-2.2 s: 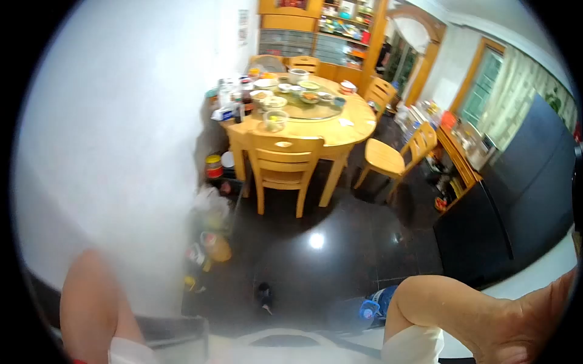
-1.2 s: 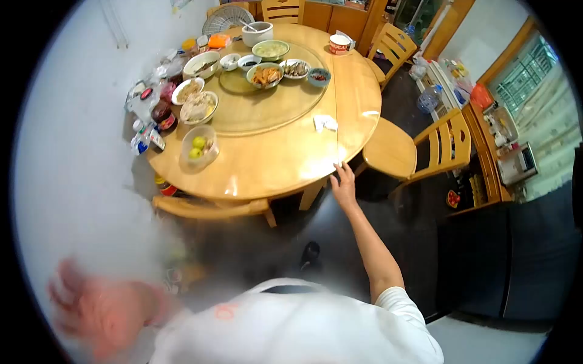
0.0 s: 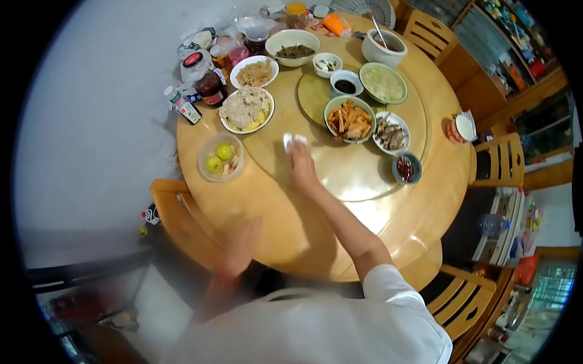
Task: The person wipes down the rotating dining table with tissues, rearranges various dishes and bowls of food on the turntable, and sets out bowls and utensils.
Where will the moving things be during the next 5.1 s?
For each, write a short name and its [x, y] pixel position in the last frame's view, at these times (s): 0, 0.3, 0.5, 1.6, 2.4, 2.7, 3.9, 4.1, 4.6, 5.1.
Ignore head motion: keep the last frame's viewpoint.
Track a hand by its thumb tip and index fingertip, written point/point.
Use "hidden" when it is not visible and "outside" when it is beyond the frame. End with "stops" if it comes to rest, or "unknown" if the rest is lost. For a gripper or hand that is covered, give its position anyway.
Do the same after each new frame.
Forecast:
small crumpled white tissue: [293, 141] [291, 123] [293, 148] [304, 129] [307, 130] [315, 118] [312, 220] [304, 218] [302, 222] [292, 222]
left hand: [254, 233]/[257, 222] [253, 226]/[260, 218] [249, 215]/[258, 212] [242, 200]/[248, 197] [191, 165]/[193, 162] [204, 178]/[202, 174] [164, 100]/[162, 92] [182, 89]/[181, 82] [187, 84]/[186, 81] [161, 83]/[163, 76]
right hand: [295, 156]/[290, 143] [284, 138]/[283, 124] [285, 163]/[284, 147] [286, 143]/[289, 128] [290, 140]/[290, 125] [297, 134]/[300, 122] [290, 222]/[298, 214] [284, 218]/[292, 209] [287, 227]/[289, 223] [267, 215]/[270, 212]

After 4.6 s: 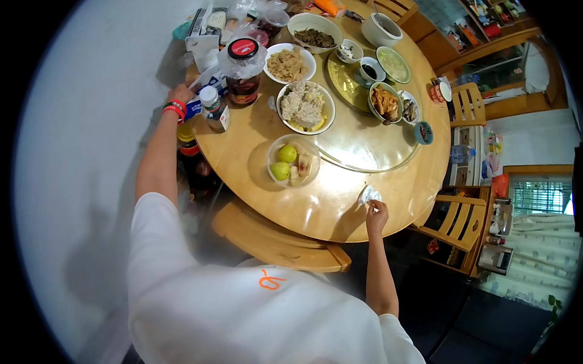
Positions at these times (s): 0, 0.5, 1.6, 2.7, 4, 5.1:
large white tissue sheet: hidden [173, 75] [382, 207] [406, 277] outside outside
left hand: [194, 84]/[188, 81] [165, 87]/[165, 77] [368, 207]/[368, 202] [404, 278]/[407, 271] outside outside
right hand: [372, 204]/[372, 201] [357, 201]/[357, 198] [399, 200]/[398, 203] [420, 270]/[420, 260] outside outside

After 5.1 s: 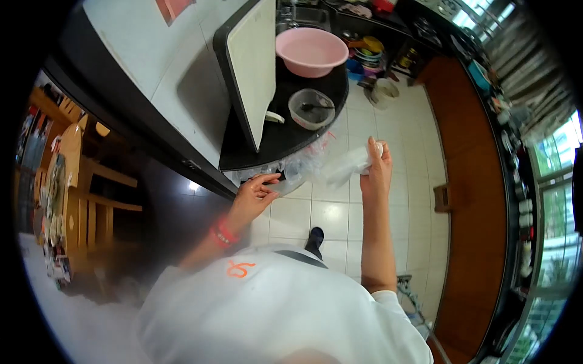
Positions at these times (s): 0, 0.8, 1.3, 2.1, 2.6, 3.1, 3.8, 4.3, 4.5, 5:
large white tissue sheet: [349, 164] hidden hidden [281, 178] [110, 265] [64, 204] [71, 147] [64, 155] [57, 162] [55, 187]
white bottle with blue cap: hidden [235, 50] [237, 75] [252, 180] [106, 260] [73, 218] [57, 183] stops
left hand: [278, 198]/[281, 180] [258, 138]/[234, 128] [254, 128]/[242, 134] [224, 258]/[194, 231] [124, 262]/[109, 259] [79, 220]/[76, 222] [57, 179]/[61, 181] stops
right hand: [374, 140]/[374, 147] [242, 37]/[233, 38] [247, 33]/[243, 33] [264, 141]/[243, 127] [101, 255]/[93, 249] [58, 194]/[57, 193] [70, 140]/[72, 140] [63, 150]/[63, 151] [58, 157]/[57, 159] [59, 185]/[56, 189]

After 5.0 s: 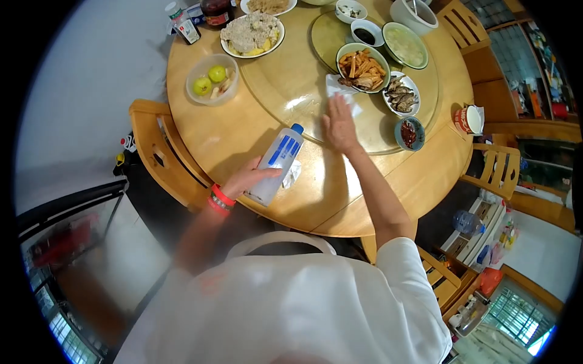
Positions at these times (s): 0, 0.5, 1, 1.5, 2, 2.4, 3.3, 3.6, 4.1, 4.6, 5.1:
large white tissue sheet: [342, 94] [307, 86] [311, 42] [307, 51] [312, 64] [333, 31] [297, 25] [275, 98] [263, 88] [270, 98] [323, 90]
white bottle with blue cap: [277, 165] [282, 146] [234, 114] [240, 117] [238, 116] [238, 117] [237, 116] [238, 111] [237, 108] [237, 105] [237, 115]
left hand: [281, 171]/[281, 163] [284, 171]/[278, 148] [255, 124]/[241, 112] [250, 128]/[242, 119] [252, 127]/[245, 119] [253, 130]/[246, 122] [253, 128]/[245, 119] [254, 122]/[246, 116] [255, 126]/[243, 114] [254, 123]/[241, 110] [256, 132]/[246, 121]
right hand: [325, 117]/[331, 98] [291, 112]/[293, 90] [285, 52]/[301, 38] [290, 64]/[299, 49] [287, 83]/[304, 66] [307, 36]/[322, 32] [281, 39]/[285, 27] [274, 126]/[269, 106] [260, 116]/[255, 99] [268, 125]/[266, 115] [308, 107]/[315, 85]

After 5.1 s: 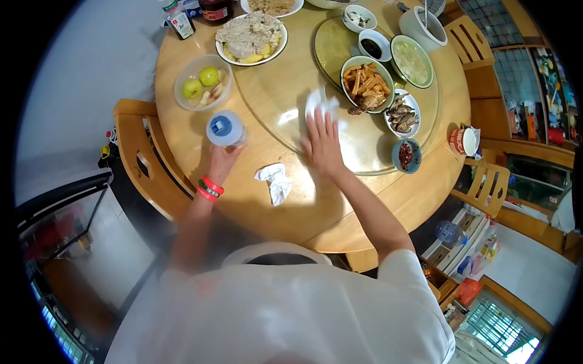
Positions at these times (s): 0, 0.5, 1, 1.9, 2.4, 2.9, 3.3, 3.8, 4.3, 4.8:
large white tissue sheet: [322, 107] [358, 147] [360, 121] [336, 80] [347, 37] [375, 96] [382, 141] [397, 121] [332, 59] [330, 23]
green bowl of fries and drumstick: [367, 86] [367, 86] [367, 86] [307, 151] [295, 157] [318, 115] [350, 90] [372, 93] [378, 90] [378, 90]
left hand: [245, 147]/[235, 134] [255, 184]/[251, 171] [344, 85]/[344, 89] [273, 167]/[279, 157] [262, 177]/[263, 169] [290, 130]/[295, 124] [329, 96]/[331, 96] [350, 94]/[351, 97] [228, 41]/[228, 27] [224, 23]/[229, 24]
right hand: [303, 124]/[313, 101] [343, 161]/[363, 146] [343, 130]/[361, 114] [318, 107]/[328, 88] [327, 52]/[344, 41] [353, 114]/[370, 98] [359, 157]/[377, 143] [375, 127]/[392, 120] [303, 80]/[319, 64] [311, 37]/[316, 27]

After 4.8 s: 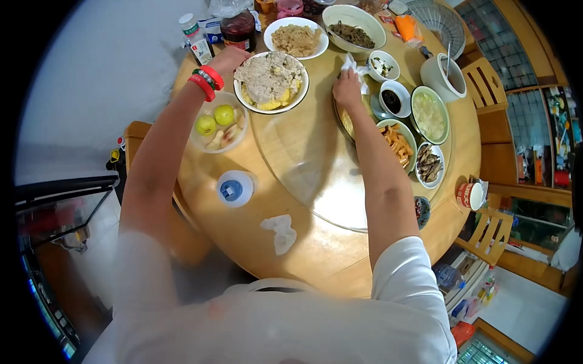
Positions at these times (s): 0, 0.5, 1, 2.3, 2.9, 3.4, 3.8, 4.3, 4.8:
large white tissue sheet: [354, 70] [328, 79] [352, 129] [303, 179] [307, 180] [311, 184] [278, 136] [306, 71] [305, 40]
white bowl of minced meat and egg: [271, 82] [286, 106] [304, 111] [287, 118] [330, 136] stops
white plate of stir-fried vegetables: [296, 38] [296, 38] [296, 38] [296, 38] [296, 38] [296, 39] [288, 44] [219, 60] [186, 93]
left hand: [246, 59]/[252, 59] [260, 90]/[267, 85] [273, 109]/[280, 106] [247, 108]/[257, 105] [299, 124]/[306, 124] [289, 55]/[290, 54] [272, 57]/[277, 50] [191, 91]/[199, 71] [161, 132]/[162, 110]
right hand: [333, 84]/[339, 73] [310, 103]/[312, 82] [329, 136]/[340, 118] [300, 211]/[303, 190] [293, 213]/[302, 190] [305, 216]/[305, 194] [270, 170]/[276, 148] [275, 94]/[282, 84] [293, 66]/[296, 48]

